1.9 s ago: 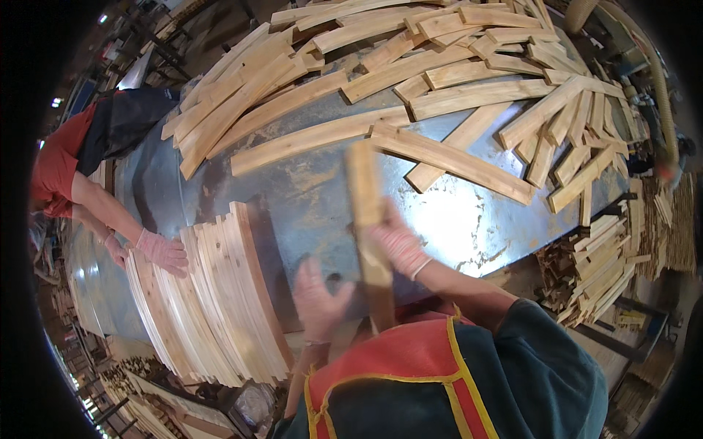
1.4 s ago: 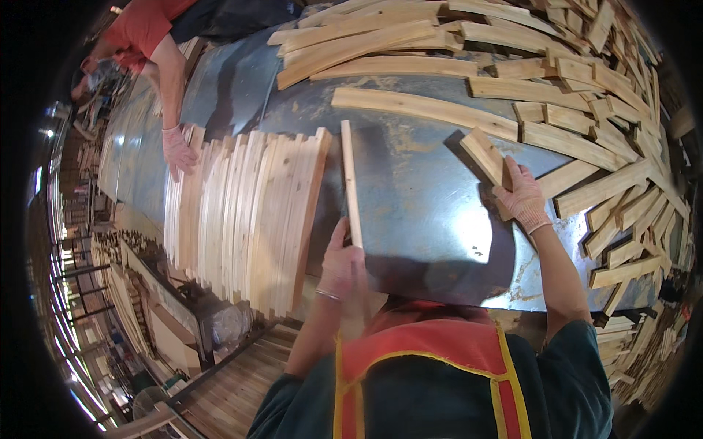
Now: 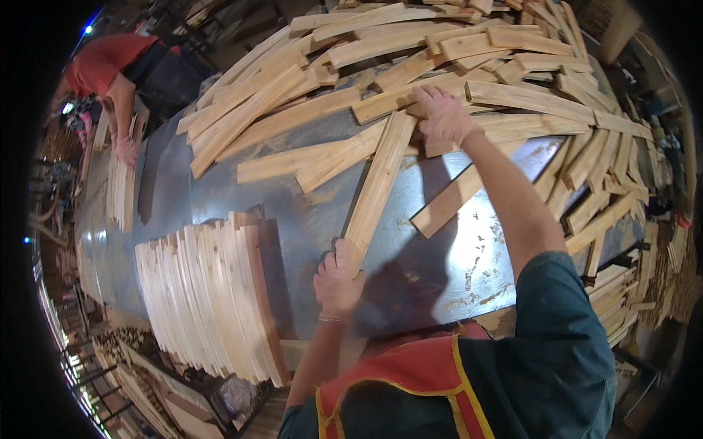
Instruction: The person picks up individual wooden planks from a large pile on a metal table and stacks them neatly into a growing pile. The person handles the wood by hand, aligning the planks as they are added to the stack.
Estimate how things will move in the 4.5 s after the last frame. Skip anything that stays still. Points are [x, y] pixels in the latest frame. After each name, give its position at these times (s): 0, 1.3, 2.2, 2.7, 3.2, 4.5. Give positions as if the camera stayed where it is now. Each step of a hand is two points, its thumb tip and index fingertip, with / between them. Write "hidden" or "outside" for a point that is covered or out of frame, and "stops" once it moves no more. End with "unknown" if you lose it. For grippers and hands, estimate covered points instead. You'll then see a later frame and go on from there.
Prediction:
curved wooden plank: [378, 189] [270, 289] [274, 296] hidden hidden hidden
curved wooden plank: [297, 160] [297, 160] [271, 203] [289, 288] [282, 302] hidden
curved wooden plank: [354, 150] [433, 155] [289, 249] [276, 278] hidden hidden
curved wooden plank: hidden hidden [463, 180] [463, 180] [469, 191] [360, 263]
left hand: [364, 277]/[339, 244] [282, 311]/[261, 295] [315, 312]/[295, 293] [301, 316]/[279, 295] [349, 301]/[324, 273] [350, 326]/[331, 311]
right hand: [421, 121]/[419, 98] [414, 177]/[397, 158] [303, 237]/[310, 194] [325, 365]/[324, 334] [430, 224]/[415, 203] [354, 313]/[354, 278]

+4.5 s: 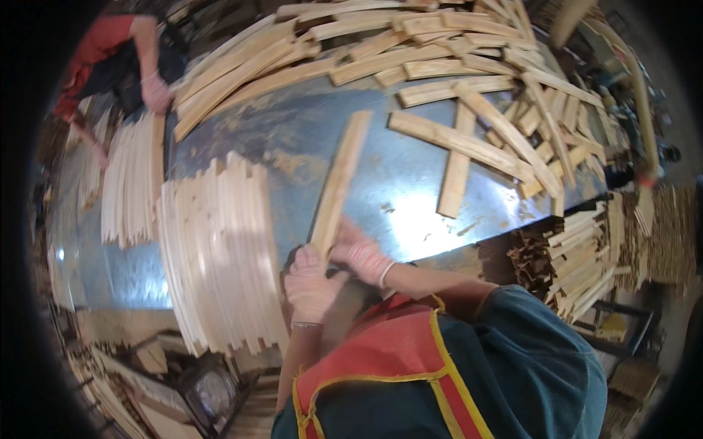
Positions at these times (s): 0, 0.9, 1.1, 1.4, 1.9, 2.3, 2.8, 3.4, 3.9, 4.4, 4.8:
curved wooden plank: [338, 192] [276, 251] [276, 251] [276, 251] hidden hidden hidden hidden hidden hidden hidden
pair of wooden planks: [461, 145] [457, 140] [419, 142] [327, 206] [282, 235] [319, 209] hidden hidden hidden hidden hidden
curved wooden plank: [458, 159] [458, 159] [458, 159] [458, 159] [458, 159] [458, 159] [433, 160] [437, 149] stops
curved wooden plank: [549, 126] [549, 126] [549, 126] [549, 126] [549, 126] [534, 148] [459, 194] [292, 210] outside hidden hidden
curved wooden plank: hidden hidden hidden hidden [526, 97] [526, 97] [526, 97] [526, 97] [379, 130] [370, 140] [319, 198]
curved wooden plank: hidden hidden hidden hidden hidden hidden hidden hidden [404, 59] [342, 89] [340, 195]
left hand: [330, 270]/[310, 257] [324, 272]/[301, 242] [361, 266]/[336, 235] [366, 286]/[336, 261] [304, 301]/[276, 274] [412, 225]/[408, 185] [396, 266]/[390, 231] [323, 270]/[318, 263] [365, 244]/[327, 222] [362, 267]/[347, 244] [352, 271]/[334, 263]
right hand: [334, 250]/[332, 216] [474, 176]/[469, 141] [433, 187]/[432, 148] [331, 252]/[335, 226] [410, 165]/[410, 146] [491, 179]/[490, 166] [446, 113]/[444, 113] [338, 294]/[328, 285] outside [398, 121]/[395, 105] [390, 293]/[392, 280]

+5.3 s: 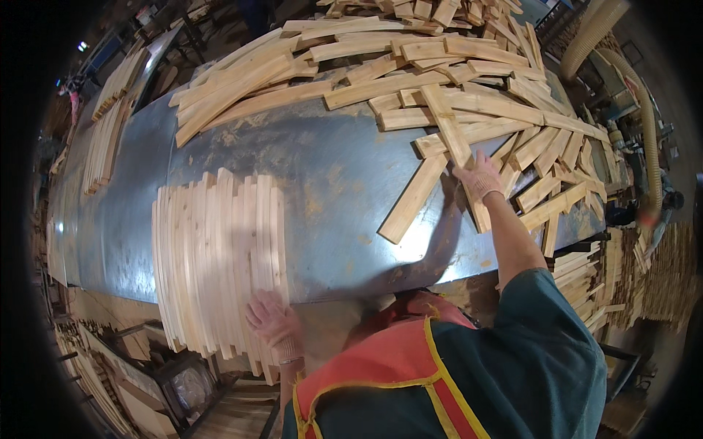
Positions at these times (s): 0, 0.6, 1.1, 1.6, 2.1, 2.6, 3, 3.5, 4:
curved wooden plank: [458, 151] [385, 203] [375, 170] [303, 235] hidden hidden hidden hidden hidden
curved wooden plank: [483, 104] [414, 117] [371, 188] [297, 238] [287, 264] [292, 267] [292, 267] hidden hidden
curved wooden plank: [478, 133] [478, 133] [478, 133] [478, 133] [478, 133] [444, 201] [385, 262] [297, 274] hidden
curved wooden plank: hidden hidden [491, 117] [491, 117] [498, 128] [423, 167] [391, 175] [307, 262] [306, 265]
curved wooden plank: hidden hidden hidden hidden hidden [541, 127] [541, 127] [541, 127] [455, 159]
left hand: [288, 305]/[261, 288] [388, 255]/[360, 222] [342, 302]/[315, 276] [312, 299]/[285, 279] [312, 282]/[284, 257] [409, 271]/[391, 236] [377, 324]/[361, 299] [336, 317]/[315, 300] [394, 273]/[369, 240]
right hand: [450, 170]/[468, 157] [438, 135]/[436, 111] [394, 227]/[411, 191] [314, 298]/[321, 258] [455, 167]/[446, 155] [455, 168]/[441, 141] [440, 201]/[427, 182] [330, 290]/[320, 276] [408, 201]/[407, 185]

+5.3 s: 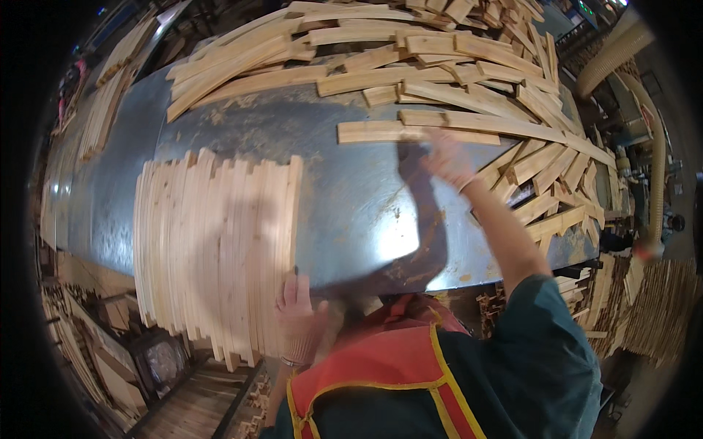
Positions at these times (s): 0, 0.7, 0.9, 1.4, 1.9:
curved wooden plank: [415, 133] [415, 133] [415, 133] [415, 133] [407, 149]
pair of wooden planks: [478, 122] [407, 134] [384, 150] [309, 226] [302, 234]
left hand: [322, 303]/[302, 276] [365, 256]/[346, 223] [354, 271]/[332, 241] [336, 297]/[301, 272] [305, 301]/[288, 280]
right hand: [421, 163]/[420, 139] [433, 159]/[414, 123] [426, 181]/[409, 136] [308, 241]/[323, 216] [384, 161]/[389, 133]

